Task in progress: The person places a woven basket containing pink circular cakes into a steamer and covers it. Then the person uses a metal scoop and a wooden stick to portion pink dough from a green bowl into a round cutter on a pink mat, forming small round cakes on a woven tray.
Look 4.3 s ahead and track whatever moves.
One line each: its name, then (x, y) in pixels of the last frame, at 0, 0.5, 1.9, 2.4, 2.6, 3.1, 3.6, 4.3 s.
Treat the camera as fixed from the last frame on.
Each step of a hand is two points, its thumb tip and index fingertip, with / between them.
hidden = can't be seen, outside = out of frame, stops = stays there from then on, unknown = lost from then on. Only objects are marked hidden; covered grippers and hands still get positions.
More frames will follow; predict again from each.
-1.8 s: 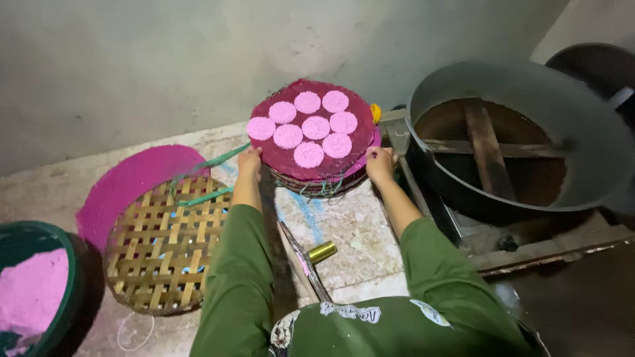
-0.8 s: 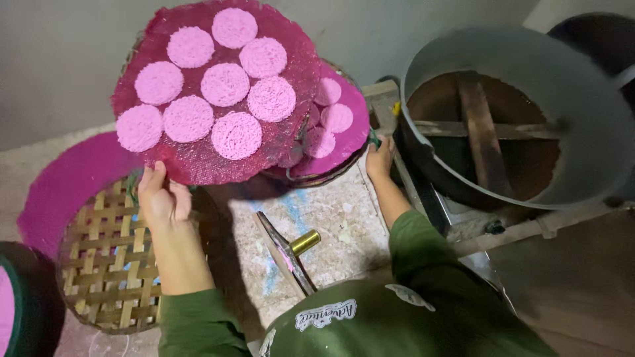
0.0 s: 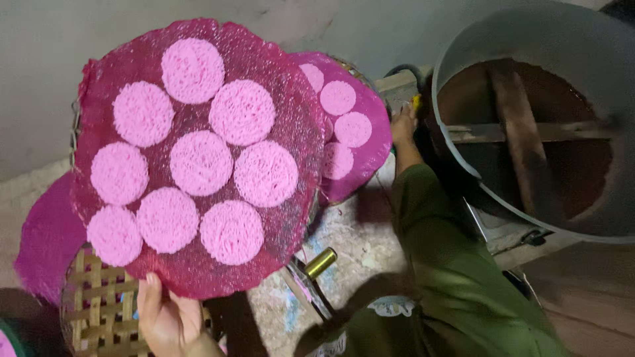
tray with dark red mesh and pink cakes: (198, 161) (209, 159) (195, 78) (220, 65) (237, 62) (295, 112) (303, 119) (311, 128)
small amber cup: (416, 101) (410, 83) (380, 96) (369, 108) (369, 108) hidden hidden hidden
left hand: (151, 275)/(143, 247) (180, 260)/(160, 262) (148, 199)/(132, 181) (167, 175)/(155, 161) (200, 167)/(188, 153) (271, 176)/(262, 169) (284, 176)/(276, 170) (253, 221)/(250, 219)
right hand: (391, 102)/(408, 89) (398, 92)/(411, 77) (383, 81)/(391, 66) (356, 104)/(322, 101) (346, 151)/(295, 152) (348, 146)/(338, 134) (353, 148)/(345, 137) (402, 167)/(399, 160)

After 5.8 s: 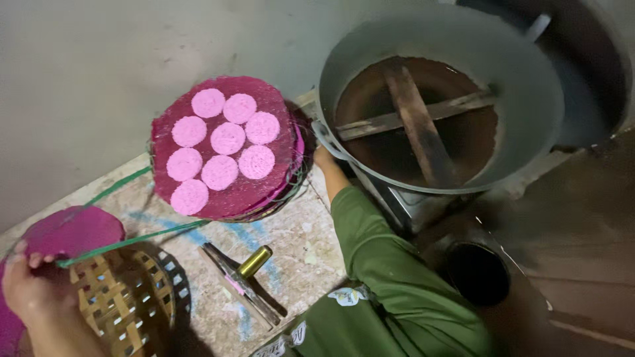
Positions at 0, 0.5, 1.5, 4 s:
tray with dark red mesh and pink cakes: (224, 147) (224, 147) (221, 143) (419, 73)
stack of woven trays with green strings: (266, 205) (266, 205) (252, 205) (448, 171)
left hand: (13, 246)/(18, 237) (17, 242)/(27, 233) (27, 142)/(31, 126) outside
right hand: (319, 137)/(322, 138) (317, 166)/(319, 162) (272, 88)/(274, 83) outside

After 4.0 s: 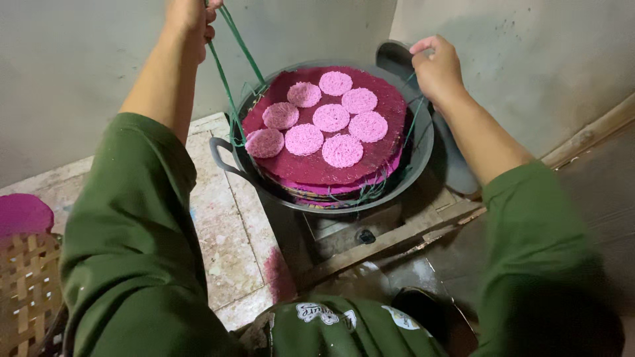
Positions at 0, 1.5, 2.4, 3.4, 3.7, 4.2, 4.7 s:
tray with dark red mesh and pink cakes: (327, 127) (322, 152) hidden hidden hidden hidden hidden
stack of woven trays with green strings: (332, 193) (346, 226) hidden hidden hidden hidden hidden
metal steamer lid with red handle: (446, 139) (446, 132) (337, 120) (339, 120) (323, 120) hidden hidden
empty woven bamboo tray: (25, 293) (25, 293) (25, 293) (25, 293) (25, 293) (56, 273) (42, 278)
left hand: outside (100, 267)/(97, 252) (286, 184)/(261, 183) (298, 169)/(275, 169) (245, 239)/(226, 231) (21, 350)/(16, 354) (9, 311)/(31, 290)
right hand: (418, 57)/(414, 51) (512, 72)/(511, 88) (322, 70)/(346, 59) (337, 59)/(353, 43) (341, 143)/(342, 131) (202, 285)/(199, 269) (145, 217)/(141, 216)

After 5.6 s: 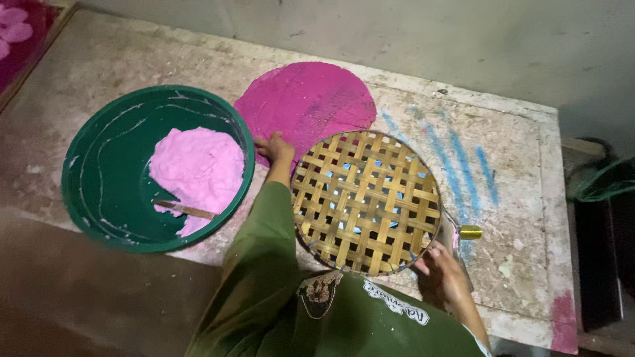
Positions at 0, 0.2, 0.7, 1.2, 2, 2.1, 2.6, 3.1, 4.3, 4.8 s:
round pink mesh mat: (306, 107) (314, 104) (359, 80) (375, 186) (360, 181) stops
dough press with brass barrel: (456, 234) (456, 234) (456, 234) (457, 253) (450, 232) (469, 226) (479, 245) outside (71, 178) (33, 190)
white ring cutter: (278, 245) (278, 245) (278, 245) (278, 245) (278, 245) (265, 236) (323, 220) hidden (269, 208) (269, 208)
wooden stick: (185, 209) (185, 209) (185, 209) (185, 209) (185, 209) (185, 209) (185, 209) (185, 209) (188, 206) (175, 129)
left hand: (287, 139)/(278, 127) (284, 128)/(280, 118) (374, 136)/(386, 136) (368, 250)/(382, 246) (274, 242)/(270, 226) (268, 243)/(266, 233) (340, 226)/(341, 198) (207, 286)/(229, 268) (163, 209)/(164, 200) (134, 221)/(135, 205)
right hand: (435, 251)/(431, 243) (435, 259)/(425, 249) (444, 270)/(438, 258) (459, 292)/(456, 278) (440, 248)/(463, 223) (461, 249)/(486, 231) (472, 268)/(480, 251) (247, 271)/(251, 237) (241, 219)/(239, 207) (244, 151)/(230, 132)

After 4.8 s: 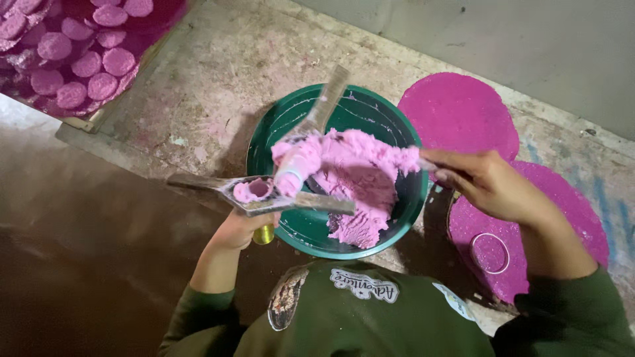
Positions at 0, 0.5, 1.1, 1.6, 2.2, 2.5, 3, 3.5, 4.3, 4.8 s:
dough press with brass barrel: (263, 196) (284, 169) (313, 149) (261, 133) (318, 160) (303, 165) (287, 136) (321, 171) (319, 177) (286, 154)
wooden stick: (412, 160) (377, 153) (376, 176) (375, 192) (347, 150) (349, 172) (350, 171) (361, 168) (420, 193) (320, 153)
left hand: (277, 218)/(278, 202) (302, 187)/(303, 174) (332, 164)/(331, 160) (291, 141)/(280, 119) (325, 161)/(315, 123) (318, 171)/(313, 143) (310, 141)/(289, 111) (325, 164)/(308, 119) (330, 185)/(331, 147) (315, 156)/(300, 128)
right hand: (429, 179)/(413, 154) (389, 172)/(379, 149) (356, 180)/(357, 158) (386, 195)/(374, 180) (366, 170)/(364, 158) (396, 191)/(383, 174) (365, 185)/(358, 165) (383, 178)/(375, 168) (366, 197)/(365, 184) (371, 193)/(350, 160)

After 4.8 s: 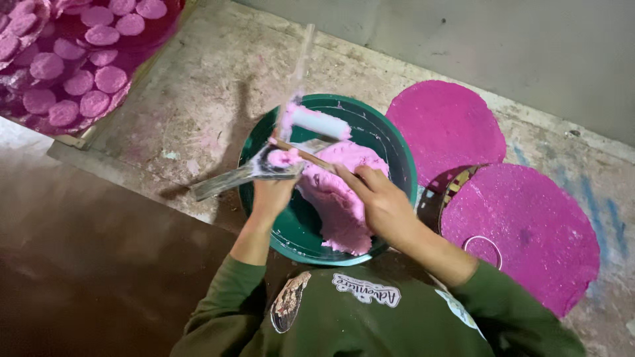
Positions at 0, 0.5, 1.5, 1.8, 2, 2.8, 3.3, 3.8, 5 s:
dough press with brass barrel: (278, 161) (282, 151) (298, 155) (292, 156) (317, 174) (251, 152) (380, 222) (486, 282) (479, 252)
wooden stick: (310, 158) (340, 175) (345, 140) (368, 162) (354, 175) (361, 187) (353, 206) (345, 227) (345, 227)
left hand: (306, 162)/(290, 136) (300, 156)/(287, 130) (319, 163)/(287, 125) (313, 158)/(297, 119) (324, 179)/(311, 133) (274, 157)/(266, 138) (383, 246)/(390, 218) (480, 296)/(481, 274) (415, 188)/(423, 192)
right hand: (361, 196)/(339, 164) (364, 196)/(353, 178) (372, 170)/(361, 145) (386, 171)/(376, 163) (377, 182)/(370, 177) (392, 209)/(373, 190) (497, 203)/(488, 136) (530, 330)/(543, 306) (519, 281)/(507, 311)

